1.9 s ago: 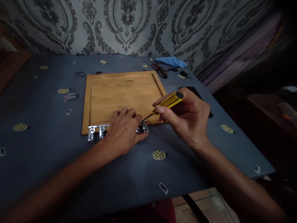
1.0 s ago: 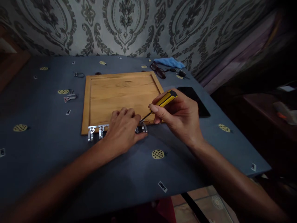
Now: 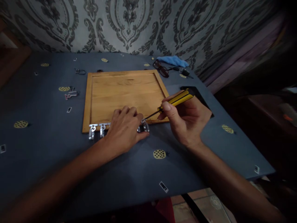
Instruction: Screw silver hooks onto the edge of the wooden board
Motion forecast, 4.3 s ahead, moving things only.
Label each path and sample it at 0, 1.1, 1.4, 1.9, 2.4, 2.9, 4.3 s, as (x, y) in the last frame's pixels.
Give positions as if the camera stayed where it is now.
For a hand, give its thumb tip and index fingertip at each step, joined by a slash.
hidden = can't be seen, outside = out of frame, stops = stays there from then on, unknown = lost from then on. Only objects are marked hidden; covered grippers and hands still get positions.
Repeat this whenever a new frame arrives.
yellow and black screwdriver: (170, 104) (162, 104) (178, 104) (169, 105) (176, 105) (171, 107) (165, 107)
right hand: (162, 101)/(162, 106) (147, 110)/(156, 110) (164, 101)/(167, 107) (157, 106)/(161, 111) (164, 104)/(169, 109) (156, 110)/(164, 112) (150, 113)/(162, 112)

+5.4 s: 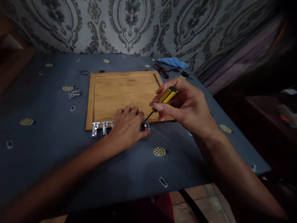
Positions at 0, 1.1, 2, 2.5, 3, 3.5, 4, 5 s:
yellow and black screwdriver: (161, 103) (176, 101) (167, 105) (168, 104) (168, 104) (164, 104) (149, 101) (166, 100)
right hand: (151, 110)/(158, 95) (169, 98)/(179, 102) (154, 106)/(167, 107) (156, 105)/(165, 102) (156, 106)/(166, 105) (152, 108)/(159, 105) (139, 112)/(146, 101) (153, 98)/(169, 100)

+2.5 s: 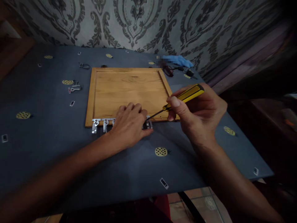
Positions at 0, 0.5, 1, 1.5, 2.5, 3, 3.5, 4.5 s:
yellow and black screwdriver: (177, 101) (176, 102) (172, 101) (156, 97) (176, 96) (169, 99) (167, 100) (176, 97)
right hand: (163, 102)/(173, 99) (163, 103)/(174, 102) (159, 105)/(167, 102) (144, 109)/(152, 97) (162, 93)/(178, 97) (156, 99)/(170, 100) (163, 98)/(157, 93) (163, 97)/(175, 99)

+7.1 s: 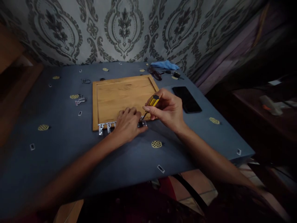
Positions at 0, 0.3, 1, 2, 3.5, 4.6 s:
right hand: (141, 111)/(153, 105) (147, 111)/(148, 108) (146, 102)/(158, 102) (146, 113)/(152, 108) (145, 115)/(148, 111) (147, 111)/(146, 107)

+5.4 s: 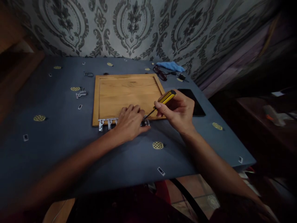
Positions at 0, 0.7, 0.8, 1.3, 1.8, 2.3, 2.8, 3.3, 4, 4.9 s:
yellow and black screwdriver: (161, 103) (159, 105) (160, 104) (173, 99) (162, 103) (160, 103) (159, 105) (165, 100) (159, 105) (159, 104)
right hand: (150, 106)/(160, 106) (154, 110)/(153, 108) (156, 110)/(154, 106) (161, 97)/(169, 101) (150, 104)/(161, 106) (150, 109)/(156, 104) (152, 111)/(153, 106) (154, 104)/(160, 102) (147, 110)/(156, 109) (150, 110)/(155, 107)

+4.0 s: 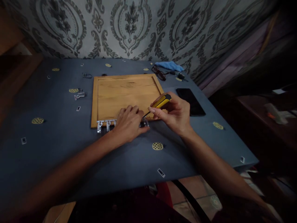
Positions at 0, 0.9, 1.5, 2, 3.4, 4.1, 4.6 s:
yellow and black screwdriver: (157, 105) (157, 104) (169, 99) (159, 104) (167, 100) (160, 105) (160, 107)
right hand: (145, 111)/(155, 109) (148, 111)/(153, 108) (153, 100)/(163, 103) (147, 106)/(156, 107) (157, 105)/(159, 101) (151, 114)/(152, 107) (150, 113)/(152, 110)

